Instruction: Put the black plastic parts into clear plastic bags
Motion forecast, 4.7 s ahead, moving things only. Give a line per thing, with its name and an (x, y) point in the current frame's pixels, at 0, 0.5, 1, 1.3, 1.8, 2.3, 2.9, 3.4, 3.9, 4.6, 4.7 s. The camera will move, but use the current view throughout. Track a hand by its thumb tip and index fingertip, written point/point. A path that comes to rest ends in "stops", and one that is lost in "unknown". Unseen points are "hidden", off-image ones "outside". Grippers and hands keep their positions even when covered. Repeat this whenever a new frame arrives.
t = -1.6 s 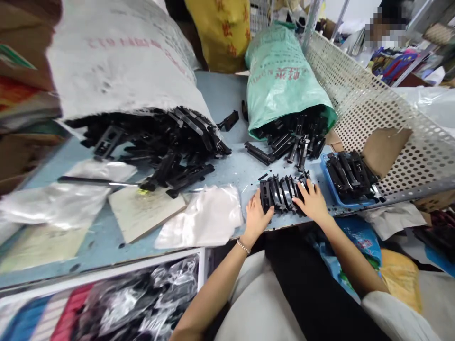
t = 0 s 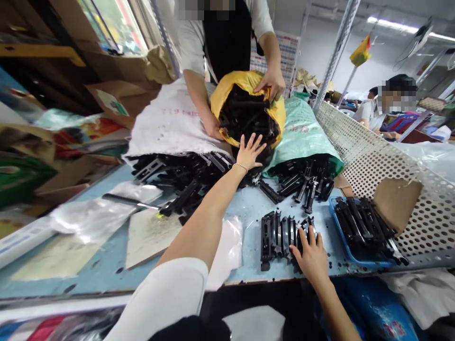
bunch of black plastic parts: (268, 239) (268, 239) (268, 239) (268, 239) (268, 239) (268, 239) (268, 239) (268, 239) (264, 245) (225, 297) (226, 300)
left hand: (267, 167)/(268, 147) (257, 166)/(258, 157) (251, 178)/(253, 173) (258, 183)/(259, 173) (255, 186)/(263, 175) (252, 184)/(262, 174) (269, 201)/(276, 188) (260, 217)/(268, 202) (259, 260)/(257, 243) (214, 299)/(224, 281) (206, 289)/(222, 276)
right hand: (295, 245)/(301, 229) (295, 247)/(300, 231) (277, 241)/(275, 222) (274, 226)/(270, 221) (295, 180)/(290, 182) (304, 181)/(303, 176) (289, 189)/(298, 175) (295, 210)/(292, 202) (272, 235)/(265, 225) (251, 292)/(238, 268) (252, 298)/(246, 274)

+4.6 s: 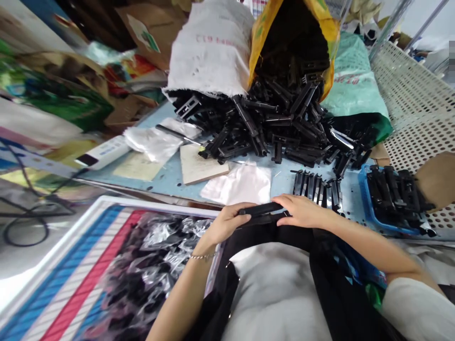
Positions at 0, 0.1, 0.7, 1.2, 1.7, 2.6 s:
bunch of black plastic parts: (262, 213) (264, 215) (281, 164) (272, 155) (269, 156) (264, 188)
left hand: (253, 214)/(258, 206) (247, 205)/(256, 202) (254, 189)/(254, 189) (255, 189)/(256, 192) (248, 186)/(250, 186) (237, 186)/(243, 169)
right hand: (278, 219)/(269, 200) (279, 223)/(275, 207) (285, 179)/(280, 180) (275, 164)/(273, 169) (273, 163)/(265, 169) (274, 191)/(264, 206)

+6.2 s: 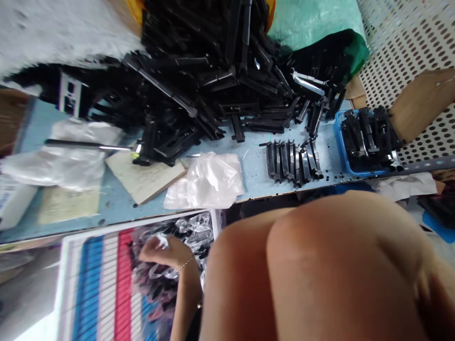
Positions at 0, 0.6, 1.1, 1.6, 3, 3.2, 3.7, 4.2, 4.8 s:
bunch of black plastic parts: (274, 160) (274, 160) (274, 160) (270, 160) (257, 158) (265, 163) (240, 175) (250, 172) (240, 182)

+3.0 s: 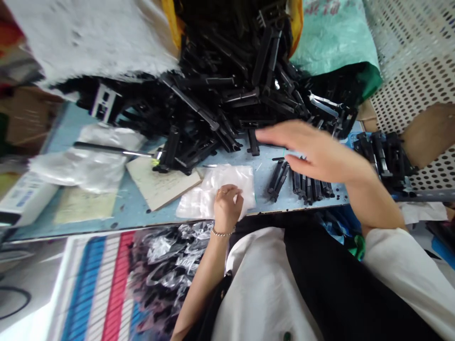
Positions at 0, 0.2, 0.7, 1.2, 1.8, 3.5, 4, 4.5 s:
bunch of black plastic parts: (277, 179) (277, 178) (254, 190) (263, 187) (252, 196) hidden hidden hidden
left hand: (240, 192)/(242, 192) (245, 186)/(244, 187) (232, 187)/(231, 186) (230, 189)/(233, 185) (223, 198)/(228, 177) unknown
right hand: (285, 161)/(256, 147) (286, 168)/(271, 165) (263, 187)/(261, 200) (267, 187)/(256, 199) (259, 192)/(249, 208) unknown

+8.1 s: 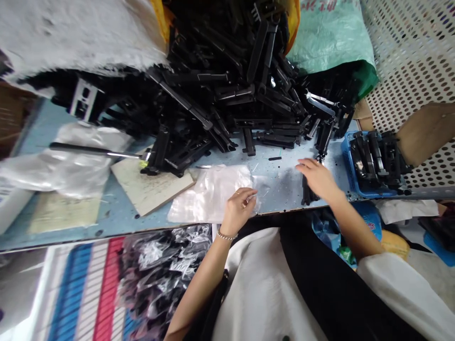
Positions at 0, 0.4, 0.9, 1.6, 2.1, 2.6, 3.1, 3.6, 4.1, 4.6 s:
bunch of black plastic parts: (309, 188) (306, 180) (281, 204) (259, 191) hidden hidden hidden hidden hidden hidden
bunch of black plastic parts: (320, 178) (320, 178) (320, 178) (320, 178) (311, 180) (282, 182) (240, 158) (252, 199) (215, 191) hidden
clear plastic bag: hidden hidden hidden (218, 193) (218, 193) (222, 190) (229, 193) (228, 191) (222, 187) hidden
left hand: (252, 197)/(258, 194) (260, 196)/(263, 195) (256, 199)/(261, 181) (271, 224)/(279, 206) (185, 267)/(176, 278) (244, 188)/(242, 191) (233, 191)/(234, 189) (223, 197)/(225, 175) (241, 221)/(245, 207) unknown
right hand: (303, 174)/(291, 172) (311, 194)/(315, 190) (293, 209)/(289, 215) (276, 214)/(269, 207) (317, 170)/(305, 165) (298, 181)/(294, 178) (249, 173)/(252, 177) (266, 203)/(266, 207) (254, 201)/(248, 194) (249, 182)/(245, 185)

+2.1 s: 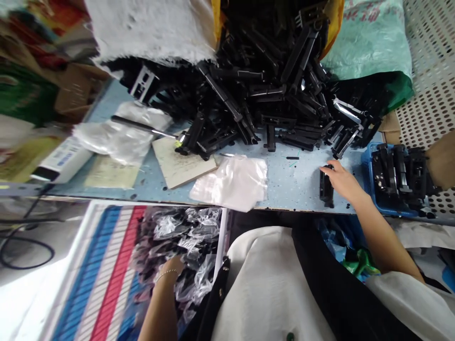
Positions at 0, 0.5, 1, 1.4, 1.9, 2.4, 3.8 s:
bunch of black plastic parts: (326, 185) (299, 181) (269, 151) (271, 192) (241, 177) hidden hidden
clear plastic bag: (236, 182) (239, 180) (245, 183) (245, 181) (241, 176) hidden hidden
clear plastic bag: hidden hidden hidden hidden (286, 179) (279, 180) (240, 182)
left hand: (193, 244)/(184, 252) (259, 181)/(257, 184) (249, 182)/(251, 180) (239, 186)/(246, 165) (254, 210)/(260, 197) unknown
right hand: (333, 177)/(321, 170) (312, 184)/(309, 181) (268, 166)/(270, 171) (279, 199)/(278, 203) (267, 194)/(263, 187) (265, 177)/(260, 179) (262, 145)/(270, 134)

